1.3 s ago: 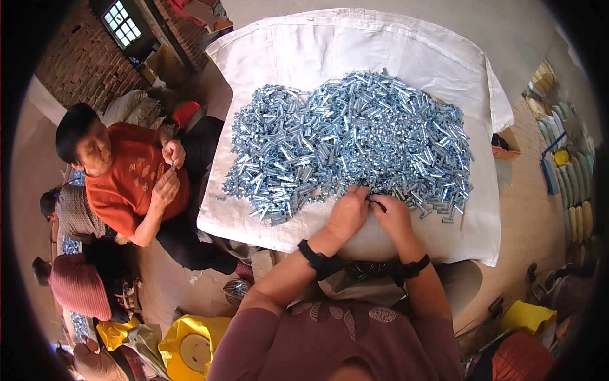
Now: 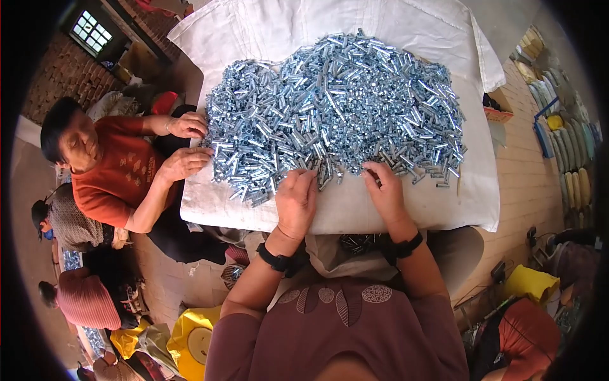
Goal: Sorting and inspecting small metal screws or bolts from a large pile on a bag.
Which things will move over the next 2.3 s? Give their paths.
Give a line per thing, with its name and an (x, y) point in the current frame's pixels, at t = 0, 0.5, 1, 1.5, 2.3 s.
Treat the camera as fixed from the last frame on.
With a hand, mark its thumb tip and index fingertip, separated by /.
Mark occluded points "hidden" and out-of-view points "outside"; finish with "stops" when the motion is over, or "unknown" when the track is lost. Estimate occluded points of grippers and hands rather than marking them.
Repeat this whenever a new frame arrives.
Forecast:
silver metal anchor sleeve: hidden (338, 191) (351, 209) (349, 217) hidden
small silver cone nut: (364, 170) (363, 190) (356, 204) hidden hidden
left hand: (314, 184)/(317, 175) (334, 196)/(331, 189) (347, 214)/(347, 209) (343, 219)/(346, 217) (320, 173)/(321, 158)
right hand: (364, 175)/(366, 167) (365, 190)/(361, 187) (362, 201)/(356, 204) (358, 209)/(359, 217) (331, 186)/(337, 171)

